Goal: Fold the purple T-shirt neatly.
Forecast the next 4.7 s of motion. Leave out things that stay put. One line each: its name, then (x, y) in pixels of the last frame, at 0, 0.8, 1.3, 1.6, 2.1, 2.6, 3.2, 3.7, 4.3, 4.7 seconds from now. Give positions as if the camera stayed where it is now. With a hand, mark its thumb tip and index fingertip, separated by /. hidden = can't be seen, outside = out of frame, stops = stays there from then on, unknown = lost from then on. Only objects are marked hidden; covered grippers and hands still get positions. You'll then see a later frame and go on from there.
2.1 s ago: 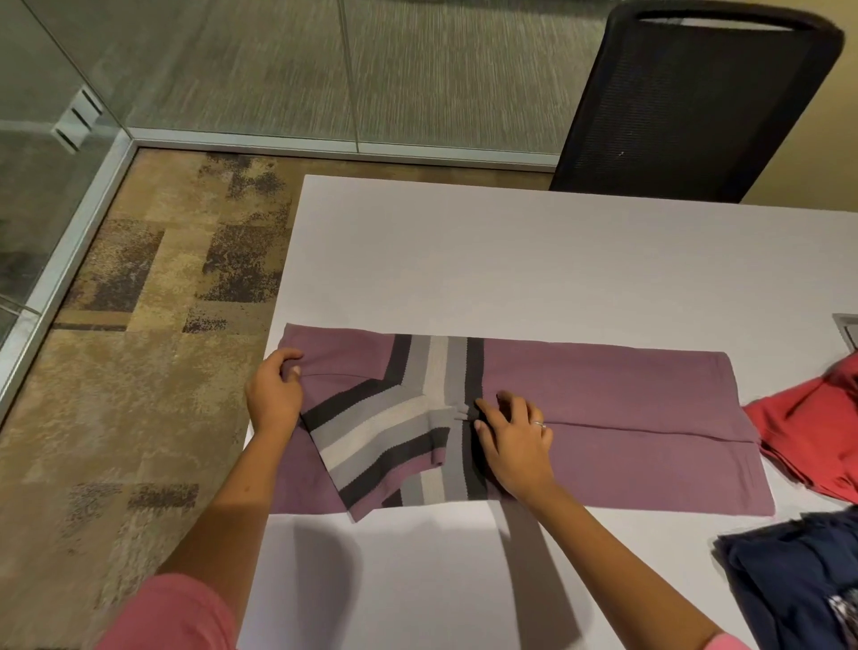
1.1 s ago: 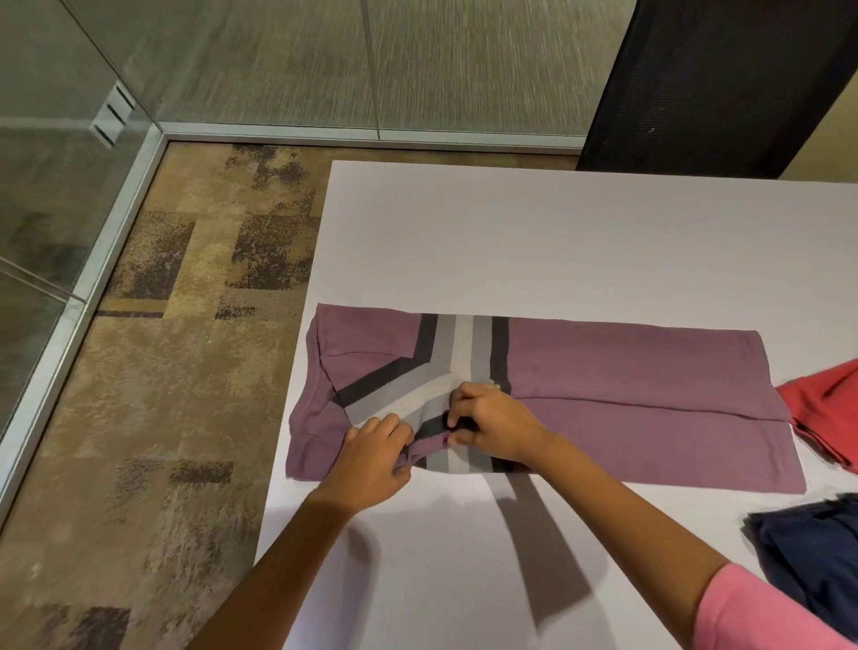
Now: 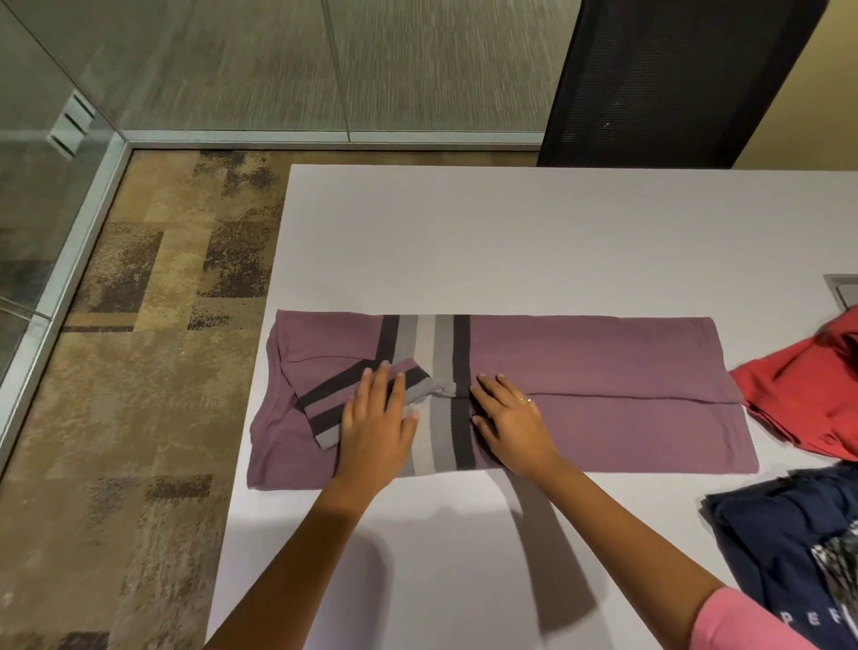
purple T-shirt with gray and black stripes: (496, 395) (489, 396) (490, 398) (491, 397) (465, 397) (419, 395) (421, 395) (412, 395) (411, 398) (445, 410)
left hand: (414, 414)/(398, 382) (457, 416)/(421, 376) (459, 416)/(420, 376) (462, 417)/(420, 377) (462, 413)/(418, 375) (418, 439)/(425, 381) (460, 374)/(451, 340) (425, 377)/(424, 343) (432, 402)/(411, 375) (470, 425)/(451, 396)
right hand: (475, 417)/(476, 389) (694, 390)/(751, 401) (701, 391)/(711, 400) (715, 379)/(718, 391) (630, 356)/(629, 341) (438, 399)/(451, 389) (551, 388)/(545, 374) (517, 404)/(526, 372) (545, 387)/(564, 376) (582, 407)/(584, 409)

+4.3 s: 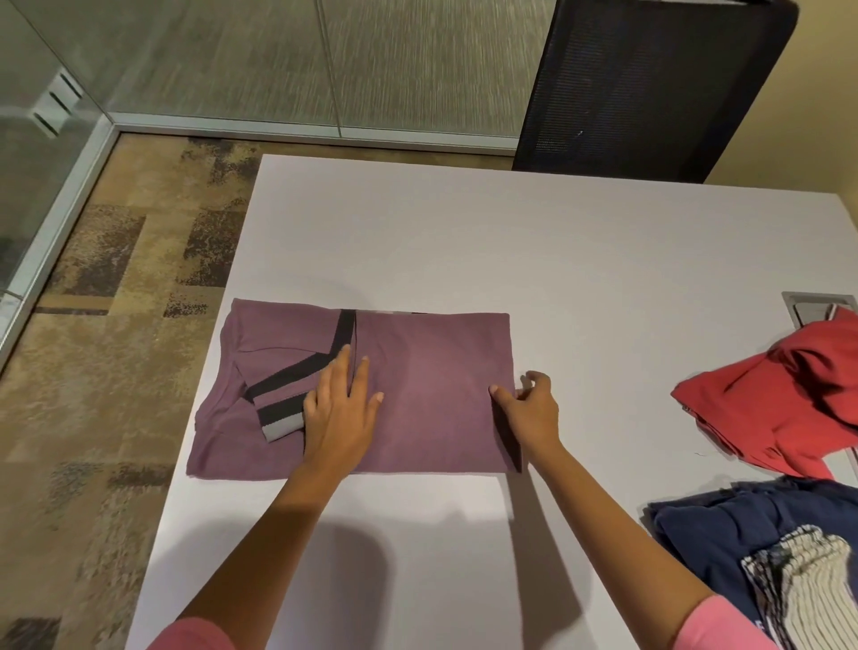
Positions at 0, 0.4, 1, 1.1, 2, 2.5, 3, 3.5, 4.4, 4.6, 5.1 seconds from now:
purple T-shirt with gray and black stripes: (359, 393) (393, 406) (399, 412) (401, 413) (419, 410) (413, 408) (407, 409) (402, 409) (440, 447) (403, 450) (346, 452)
left hand: (380, 398)/(363, 371) (416, 423)/(401, 393) (436, 381)/(431, 385) (457, 373)/(457, 367) (491, 392)/(477, 345) (479, 408)/(473, 351) (455, 402)/(455, 340) (431, 422)/(419, 373) (418, 480)/(422, 442) (369, 440)/(377, 426) (326, 436)/(315, 396)
right hand: (494, 388)/(516, 379) (529, 410)/(533, 412) (524, 424)/(550, 399) (532, 417)/(554, 394) (586, 394)/(581, 406) (553, 410)/(568, 386) (546, 412)/(557, 392) (541, 398)/(550, 415) (566, 414)/(569, 409) (481, 410)/(484, 388) (319, 442)/(335, 400)

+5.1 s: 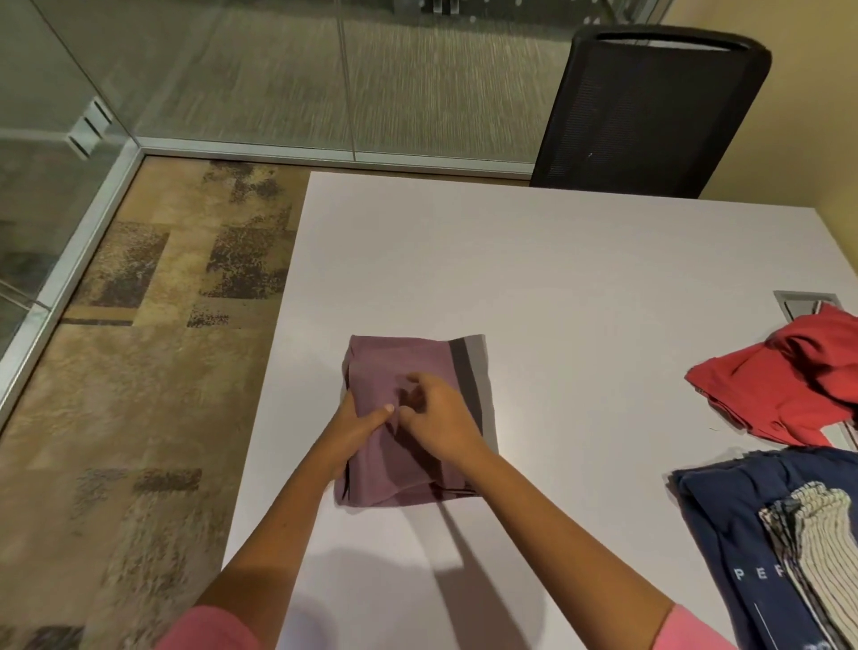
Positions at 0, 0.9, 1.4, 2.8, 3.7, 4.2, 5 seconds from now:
purple T-shirt with gray and black stripes: (416, 420) (407, 414) (424, 434) (447, 441) (494, 362) (499, 441) (519, 474)
left hand: (399, 404)/(379, 376) (342, 410)/(350, 372) (456, 487)/(458, 412) (476, 424)/(450, 393) (471, 327)/(478, 311) (423, 523)/(454, 513) (460, 500)/(442, 500)
right hand: (398, 407)/(405, 374) (462, 464)/(477, 442) (512, 466)/(513, 439) (489, 422)/(504, 380) (554, 345)/(546, 330) (556, 533)/(541, 505) (585, 525)/(594, 517)

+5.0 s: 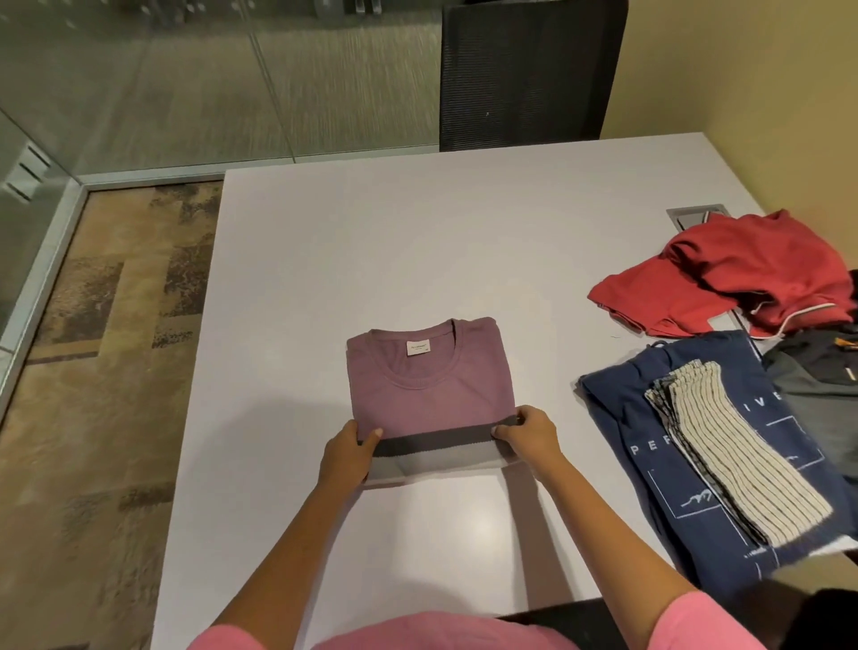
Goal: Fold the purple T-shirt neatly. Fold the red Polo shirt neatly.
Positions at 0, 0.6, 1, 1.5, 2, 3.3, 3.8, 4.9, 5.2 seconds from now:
purple T-shirt with gray and black stripes: (432, 398) (479, 413) (478, 414) (479, 414) (456, 420) (478, 419) (584, 402) (747, 466) (746, 443)
folded white and black checked cloth: (737, 449) (737, 449) (712, 446) (730, 452) (518, 378) (477, 413) (580, 401) (763, 457) (767, 453)
left hand: (379, 428)/(368, 434) (419, 438)/(408, 449) (419, 437)/(406, 447) (419, 438)/(406, 447) (417, 442)/(408, 450) (437, 403)/(423, 398) (551, 391)/(531, 370) (654, 412)/(635, 392) (626, 385)/(623, 386)
right hand: (494, 431)/(503, 424) (703, 410)/(699, 395) (707, 441)/(743, 422) (732, 452)/(709, 435) (523, 382)/(521, 342) (508, 420)/(523, 401) (628, 403)/(636, 367) (725, 416)/(732, 398) (729, 415)/(722, 406)

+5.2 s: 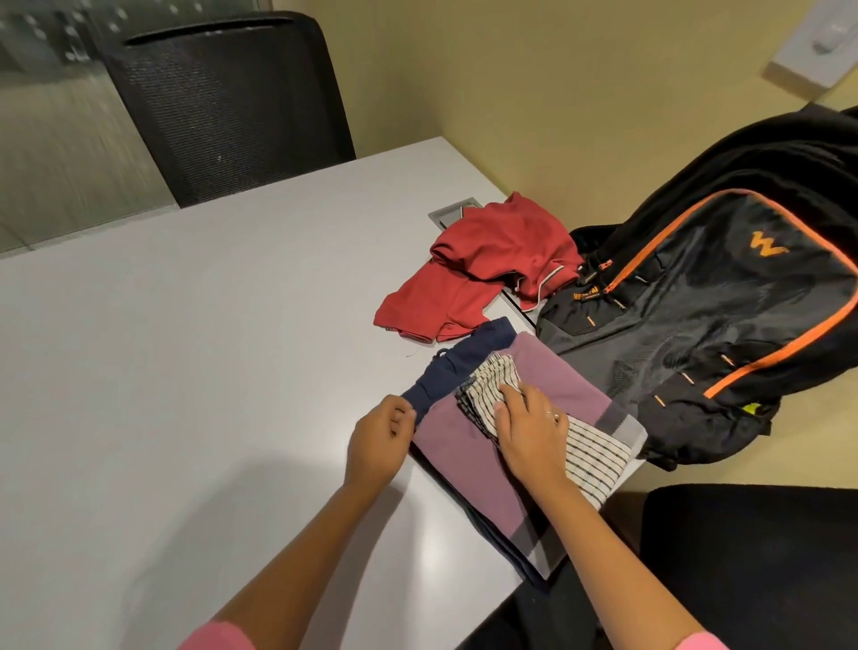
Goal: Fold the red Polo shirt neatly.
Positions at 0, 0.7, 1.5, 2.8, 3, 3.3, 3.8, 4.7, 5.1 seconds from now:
red polo shirt: (483, 265) (480, 257) (361, 304) (205, 488) (192, 522) (181, 547) (129, 603) outside (35, 642)
left hand: (410, 413)/(410, 415) (286, 404)/(289, 380) (206, 446)/(205, 399) (198, 472)/(190, 438) (196, 516)/(163, 486) (151, 554)/(132, 557) (138, 508)/(86, 462) (28, 417)/outside outside
right hand: (504, 405)/(504, 394) (404, 333)/(419, 300) (207, 417)/(205, 430) (240, 517)/(244, 472) (242, 530)/(241, 505) (308, 403)/(305, 380) (230, 421)/(239, 418) (90, 460)/(88, 432) (70, 354)/(60, 351)

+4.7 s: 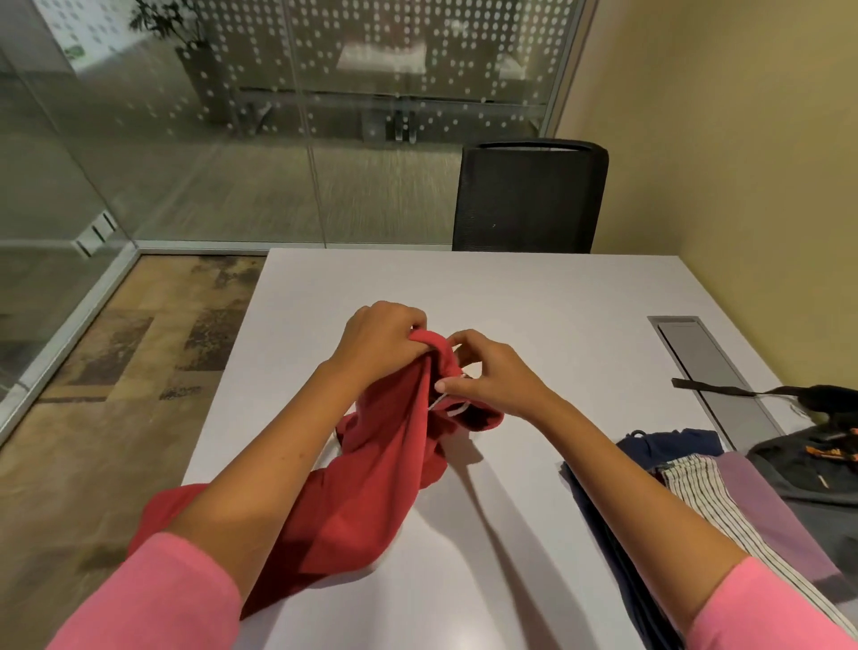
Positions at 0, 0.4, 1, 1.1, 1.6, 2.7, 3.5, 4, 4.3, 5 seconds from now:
red polo shirt: (362, 476) (364, 465) (345, 476) (345, 472) (316, 430) (311, 457) (303, 461) (263, 485) (263, 490) (255, 485)
left hand: (433, 337)/(414, 342) (392, 343)/(367, 346) (416, 339)/(411, 316) (403, 335)/(393, 325) (321, 237)/(319, 223) (260, 384)/(257, 360) (336, 345)/(329, 361) (260, 356)/(253, 335) (221, 381)/(230, 369) (182, 388)/(185, 379)
right hand: (445, 375)/(446, 360) (473, 313)/(464, 310) (391, 297)/(406, 284) (419, 287)/(419, 286) (385, 358)/(380, 342) (427, 359)/(415, 347) (425, 382)/(432, 377) (338, 343)/(331, 324) (348, 418)/(347, 408) (365, 399)/(361, 405)

